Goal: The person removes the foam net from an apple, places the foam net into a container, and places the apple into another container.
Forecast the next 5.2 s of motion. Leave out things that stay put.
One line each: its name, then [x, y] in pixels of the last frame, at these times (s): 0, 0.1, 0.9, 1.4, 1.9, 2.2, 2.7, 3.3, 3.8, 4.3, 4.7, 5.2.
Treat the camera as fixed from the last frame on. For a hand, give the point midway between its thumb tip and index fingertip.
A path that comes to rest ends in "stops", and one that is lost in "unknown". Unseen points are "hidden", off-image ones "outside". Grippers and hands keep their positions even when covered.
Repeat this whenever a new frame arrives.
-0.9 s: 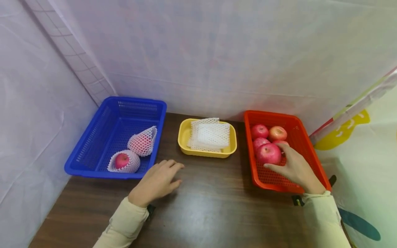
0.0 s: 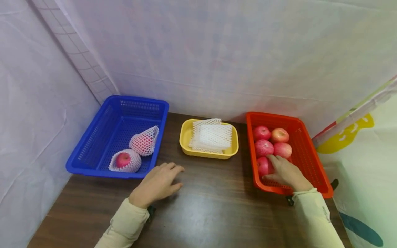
red apple: [142, 143] [142, 143] [142, 143] [142, 143] [142, 143] [142, 143] [143, 143] [145, 139] [145, 130] [178, 149] [198, 173] [199, 180]
white foam net: [145, 141] [145, 141] [145, 141] [145, 141] [145, 141] [145, 141] [149, 141] [150, 138] [153, 130] [184, 154] [204, 178] [206, 184]
left hand: [182, 177] [182, 177] [183, 176] [184, 176] [175, 154] [161, 134] [147, 140] [146, 138] [148, 130] [179, 149] [197, 173] [200, 178]
right hand: [262, 168] [262, 167] [254, 165] [241, 174] [235, 173] [234, 174] [232, 176] [232, 177] [231, 178] [231, 179] [229, 181] [227, 182]

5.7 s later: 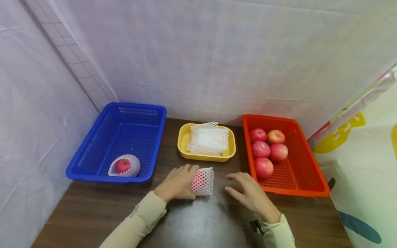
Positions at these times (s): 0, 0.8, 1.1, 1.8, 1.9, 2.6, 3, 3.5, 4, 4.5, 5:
red apple: [196, 181] [205, 186] [206, 186] [214, 185] [215, 185] [233, 174] [233, 180] [230, 182] stops
white foam net: [202, 181] [210, 186] [210, 185] [213, 187] [212, 187] [198, 156] [196, 118] [197, 130] [197, 131] [191, 133] [191, 133]
left hand: [196, 181] [204, 185] [204, 185] [204, 183] [202, 183] [181, 159] [179, 126] [188, 135] [188, 141] [179, 151] [170, 176]
right hand: [225, 182] [217, 183] [215, 186] [214, 188] [215, 187] [233, 176] [232, 181] stops

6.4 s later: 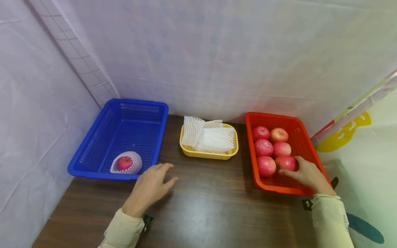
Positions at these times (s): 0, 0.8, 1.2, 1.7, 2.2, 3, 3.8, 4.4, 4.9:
red apple: [286, 164] [287, 170] [298, 177] stops
red apple: [125, 163] [125, 163] [125, 163] [125, 163] [127, 162] [129, 160] [128, 148] [164, 149] [198, 177]
white foam net: [131, 164] [131, 164] [131, 164] [131, 164] [131, 164] [136, 164] [133, 155] [167, 154] [199, 182]
left hand: [174, 172] [176, 172] [177, 174] [177, 172] [148, 142] [135, 153] [134, 147] [169, 147] [200, 177]
right hand: [284, 165] [280, 158] [252, 168] [243, 175] [240, 177] [235, 181] stops

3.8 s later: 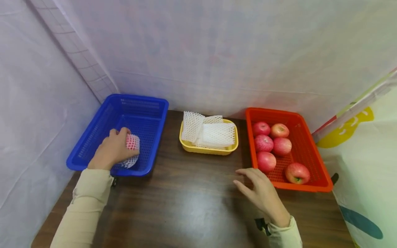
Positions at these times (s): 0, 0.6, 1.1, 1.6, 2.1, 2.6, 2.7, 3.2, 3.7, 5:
red apple: [128, 144] [163, 144] [197, 173] [199, 179] [195, 178] [205, 181] [206, 182] [209, 183] [214, 184] [229, 177]
white foam net: [131, 151] [165, 149] [197, 177] [200, 181] [196, 179] [206, 182] [207, 182] [209, 183] [213, 185] [209, 128]
left hand: [134, 142] [168, 143] [199, 173] [201, 179] [198, 178] [206, 181] [207, 182] [210, 183] [213, 184] [196, 128]
right hand: [234, 177] [233, 177] [233, 178] [233, 178] [231, 178] [218, 179] [217, 179] [215, 181] [215, 182] [230, 177]

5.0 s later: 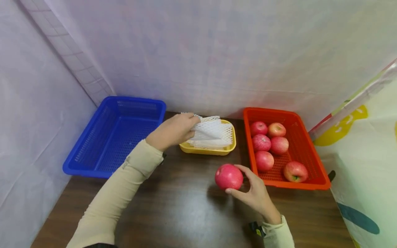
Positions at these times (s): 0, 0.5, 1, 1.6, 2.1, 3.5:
red apple: [228, 178] [230, 179] [230, 180] [230, 179] [229, 180] [296, 150]
white foam net: [208, 128] [214, 122] [213, 128] stops
left hand: [194, 129] [206, 118] [204, 134] [200, 138] [189, 161] [182, 174]
right hand: [230, 178] [230, 179] [230, 179] [230, 179] [228, 179] [296, 149]

